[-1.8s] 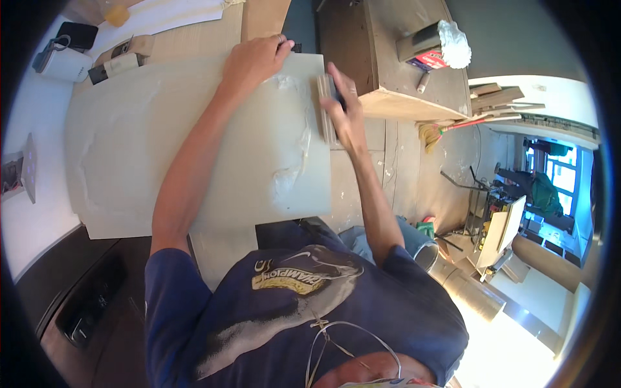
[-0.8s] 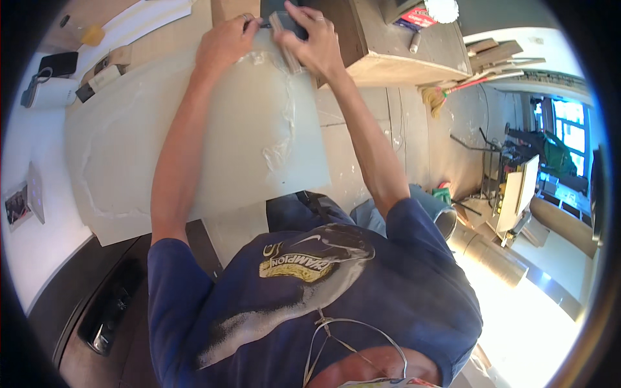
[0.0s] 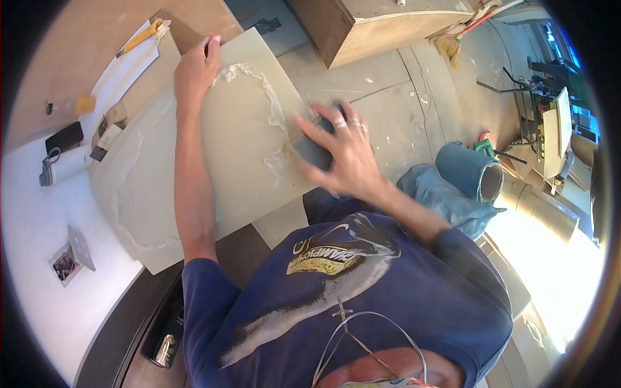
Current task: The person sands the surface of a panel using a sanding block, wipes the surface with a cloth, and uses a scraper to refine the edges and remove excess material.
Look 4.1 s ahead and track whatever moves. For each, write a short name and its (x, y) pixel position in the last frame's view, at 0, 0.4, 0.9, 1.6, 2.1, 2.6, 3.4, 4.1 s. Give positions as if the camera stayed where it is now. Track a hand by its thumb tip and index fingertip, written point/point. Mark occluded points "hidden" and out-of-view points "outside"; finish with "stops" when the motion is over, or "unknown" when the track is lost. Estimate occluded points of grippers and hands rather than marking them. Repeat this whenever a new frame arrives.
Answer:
sanding block: (312, 155) (288, 96) (264, 54) (324, 139) (279, 9) (388, 159) (402, 205) (394, 196)
pale grey-green panel: (212, 155) (214, 154) (211, 154) (210, 148) (207, 140) (211, 150) (207, 182) (214, 170)
left hand: (216, 40)/(217, 47) (209, 42)/(211, 48) (209, 42)/(209, 46) (210, 41)/(212, 46) (215, 32)/(219, 31) (321, 41)/(317, 22) (327, 148)/(322, 138) (316, 157)/(326, 146)
right hand: (307, 165)/(297, 123) (280, 99)/(275, 56) (260, 53)/(251, 24) (317, 142)/(304, 93) outside (398, 149)/(392, 139) (412, 200)/(412, 183) (400, 190)/(405, 171)

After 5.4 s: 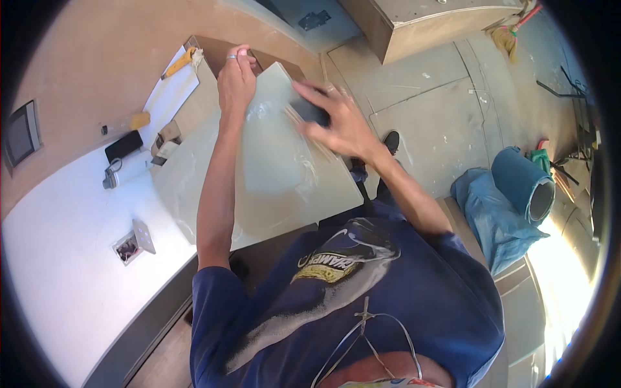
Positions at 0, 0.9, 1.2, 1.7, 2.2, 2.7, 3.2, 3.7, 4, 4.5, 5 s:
sanding block: (310, 121) (294, 67) (301, 93) (368, 121) (415, 119) (408, 128) (405, 128) (373, 159) (309, 114) (327, 158) (354, 190)
left hand: (243, 55)/(249, 51) (237, 58)/(239, 50) (237, 58)/(239, 51) (249, 55)/(255, 53) (267, 64)/(272, 67) (261, 56)/(267, 57) (268, 66)/(275, 64) (262, 64)/(273, 63) (248, 66)/(252, 60) (245, 68)/(248, 58) (244, 67)/(245, 55)
right hand: (302, 128)/(296, 86) (289, 64)/(265, 55) (291, 95)/(275, 65) (363, 120)/(355, 91) (410, 116)/(407, 90) (400, 128)/(398, 99) (401, 125)/(399, 95) (367, 160)/(361, 117) (302, 117)/(301, 76) (322, 164)/(315, 117) (342, 194)/(334, 152)

